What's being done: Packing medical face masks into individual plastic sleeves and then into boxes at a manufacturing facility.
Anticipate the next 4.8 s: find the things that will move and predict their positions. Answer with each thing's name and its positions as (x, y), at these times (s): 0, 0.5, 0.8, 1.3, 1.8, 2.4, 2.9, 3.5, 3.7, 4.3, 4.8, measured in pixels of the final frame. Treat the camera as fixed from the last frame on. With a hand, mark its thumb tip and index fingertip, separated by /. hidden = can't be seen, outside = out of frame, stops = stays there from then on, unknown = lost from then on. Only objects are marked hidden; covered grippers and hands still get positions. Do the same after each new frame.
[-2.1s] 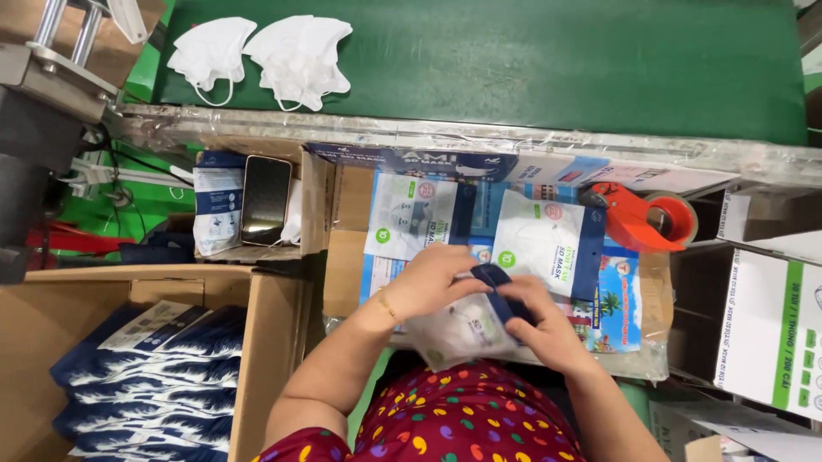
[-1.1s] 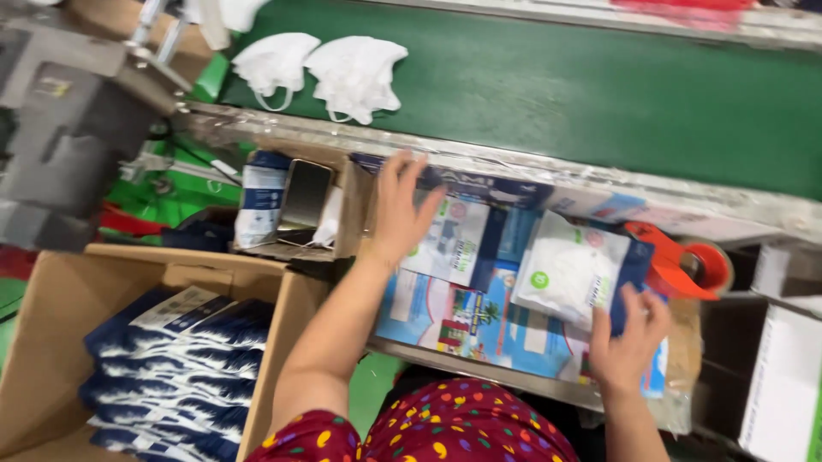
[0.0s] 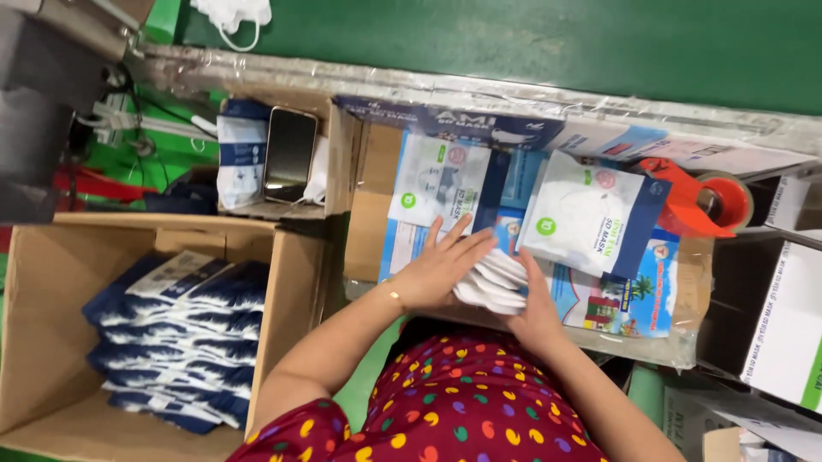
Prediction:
white and navy mask pouch: (447, 184) (447, 184) (427, 187) (449, 204) (474, 251) (474, 293) (496, 298) (587, 222) stops
stack of white face masks: (493, 281) (509, 294) (544, 309) (501, 293) (534, 270) hidden hidden hidden hidden hidden hidden
stack of white face masks: (231, 13) (231, 13) (231, 13) (231, 13) (231, 13) (231, 13) (231, 13) outside outside (501, 285) (525, 306)
left hand: (476, 304)/(491, 237) (464, 255)/(483, 225) (480, 221)/(468, 196) (478, 245)/(477, 240) (512, 274)/(506, 260) (502, 274)/(494, 261) (505, 284)/(499, 278) (344, 46)/outside (346, 36)/(349, 13) (477, 320)/(490, 234) (494, 309)/(525, 267)
right hand: (496, 303)/(521, 256) (534, 311)/(523, 295) (559, 310)/(561, 296) (507, 298)/(507, 274) (516, 294)/(515, 281) (512, 308)/(508, 298) (517, 299)/(514, 290) (633, 245)/(659, 226) (614, 272)/(627, 258) (510, 313)/(522, 284) (504, 318)/(510, 292)

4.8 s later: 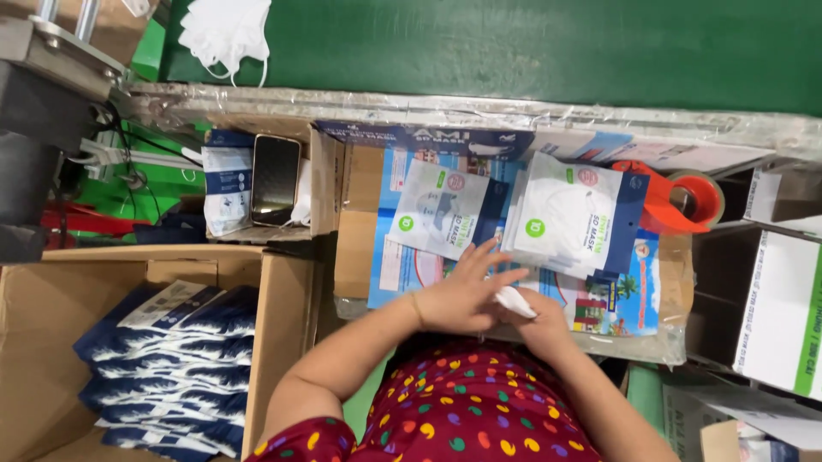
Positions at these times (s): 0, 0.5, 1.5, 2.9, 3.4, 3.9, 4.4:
white and navy mask pouch: (447, 209) (438, 199) (483, 271) (587, 300) hidden hidden hidden
bunch of filled mask pouches: (574, 218) (574, 218) (574, 218) (574, 218) (579, 257) outside outside
stack of white face masks: (514, 302) (528, 295) (528, 281) hidden hidden hidden hidden
left hand: (489, 305)/(516, 260) (479, 228)/(479, 213) (507, 279)/(500, 230) (520, 249)/(522, 222) (552, 272)/(541, 202) (627, 345)/(671, 294) (620, 311)/(646, 279)
right hand: (500, 312)/(505, 286) (545, 311)/(529, 279) (513, 304)/(509, 281) (570, 275)/(572, 274) (622, 272)/(639, 256) outside outside

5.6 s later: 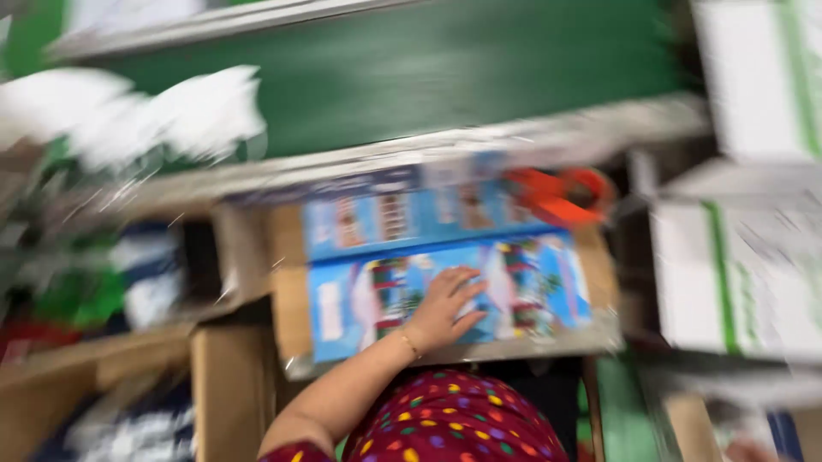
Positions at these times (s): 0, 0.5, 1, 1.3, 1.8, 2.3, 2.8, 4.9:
stack of empty mask pouches: hidden hidden outside outside outside (136, 417) hidden (322, 280)
left hand: (481, 312)/(482, 280) (298, 360)/(274, 335) (162, 460)/outside (154, 423)/(153, 432) outside (136, 416)/(143, 431) (285, 143)/(299, 153) (345, 305)/(332, 293)
right hand: (704, 433)/(723, 389) (505, 327)/(491, 312) (503, 302)/(497, 294) (503, 300)/(499, 293) (492, 297)/(489, 289) (481, 305)/(478, 295) (462, 332)/(457, 324) (587, 271)/(595, 270)

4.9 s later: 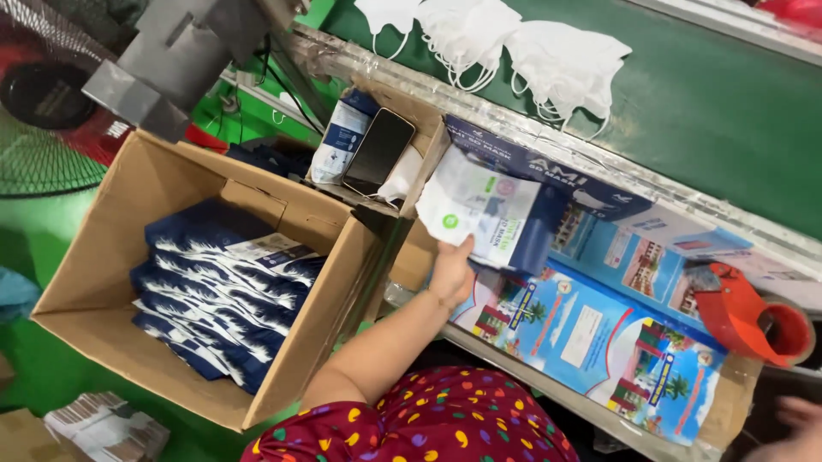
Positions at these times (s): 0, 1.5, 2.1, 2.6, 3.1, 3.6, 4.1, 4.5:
stack of white face masks: (568, 67) (561, 68) (610, 287) (578, 319) outside (589, 313) stops
stack of empty mask pouches: (488, 212) (527, 216) stops
left hand: (476, 243)/(467, 225) (590, 123)/(573, 43) (576, 293)/(598, 270) (559, 329)/(618, 288) (541, 253)/(545, 221) (535, 246)/(536, 229) (530, 249)/(539, 231) (533, 244)/(542, 235)
right hand: (746, 392)/(752, 396) (562, 337)/(573, 325) (630, 324)/(653, 299) (560, 334)/(596, 305) (629, 368)/(624, 347) (592, 347)/(598, 316) stops

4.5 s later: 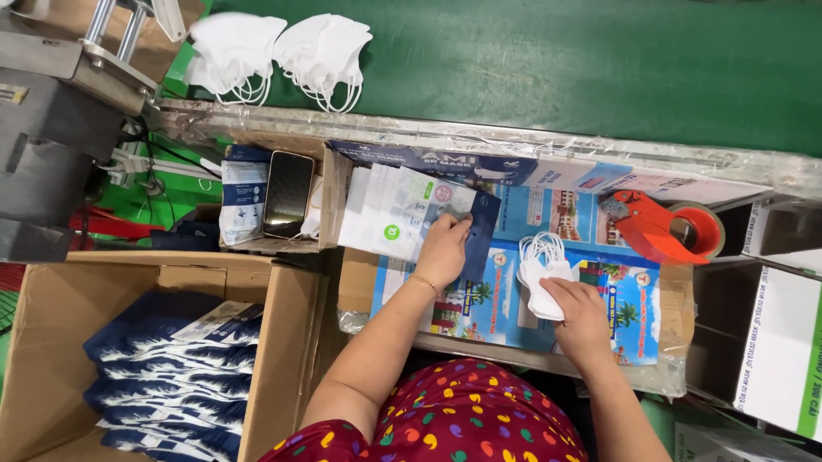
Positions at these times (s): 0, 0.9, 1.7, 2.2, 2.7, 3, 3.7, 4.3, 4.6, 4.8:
stack of white face masks: (546, 276) (512, 282) (517, 310) hidden hidden hidden hidden hidden hidden hidden
white and navy mask pouch: (441, 221) (481, 236) (490, 296) (494, 313) (501, 312) (618, 292) (611, 290) stops
stack of white face masks: (321, 53) (321, 53) (321, 53) (321, 53) (321, 53) (321, 53) (528, 267) (538, 316) (547, 309) (506, 296)
left hand: (466, 232)/(472, 220) (495, 269)/(491, 264) (525, 291)/(518, 283) (516, 302)/(514, 287) (527, 298)/(521, 290) (480, 148)/(466, 93) (498, 286)/(499, 225) (487, 270)/(499, 236) (471, 246)/(475, 227) (474, 248)/(476, 223)
right hand: (555, 310)/(543, 280) (524, 273)/(530, 265) (512, 314)/(516, 307) (524, 324)/(522, 306) (532, 308)/(531, 301) (639, 310)/(641, 304) (550, 301)/(562, 273) (555, 327)/(546, 310) (557, 324)/(550, 303) (529, 326)/(519, 295)

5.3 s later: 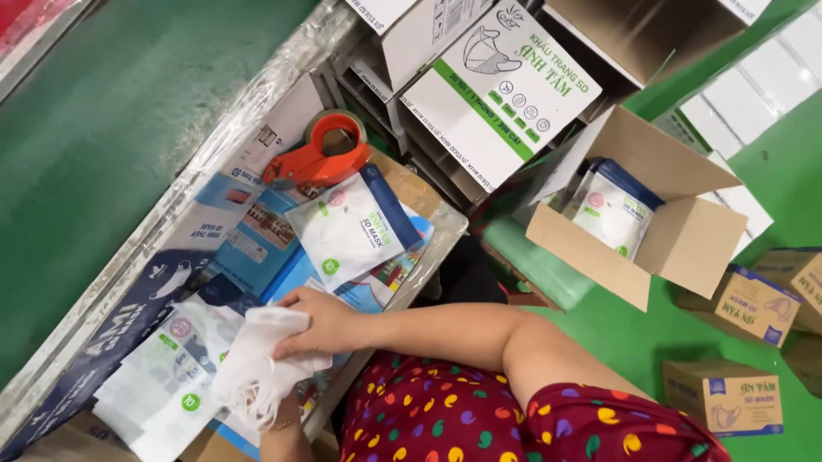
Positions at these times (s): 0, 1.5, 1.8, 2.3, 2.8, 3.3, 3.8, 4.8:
stack of white face masks: (267, 359) (246, 406) hidden hidden hidden hidden hidden hidden
white and navy mask pouch: (205, 353) (243, 415) (269, 396) (289, 394) (325, 247) (301, 260) stops
stack of white face masks: outside outside outside outside outside outside outside (169, 457)
left hand: (264, 336)/(256, 330) (263, 363)/(259, 366) (266, 353)/(264, 349) (289, 381)/(280, 372) (99, 371)/(39, 373) outside (235, 376)/(232, 353) (298, 389)/(248, 354)
right hand: (282, 362)/(286, 336) (330, 350)/(329, 350) (332, 362)/(325, 348) (320, 355)/(309, 347) (359, 230)/(359, 228) (348, 243)/(345, 198) (286, 329)/(277, 302) (322, 364)/(290, 335)

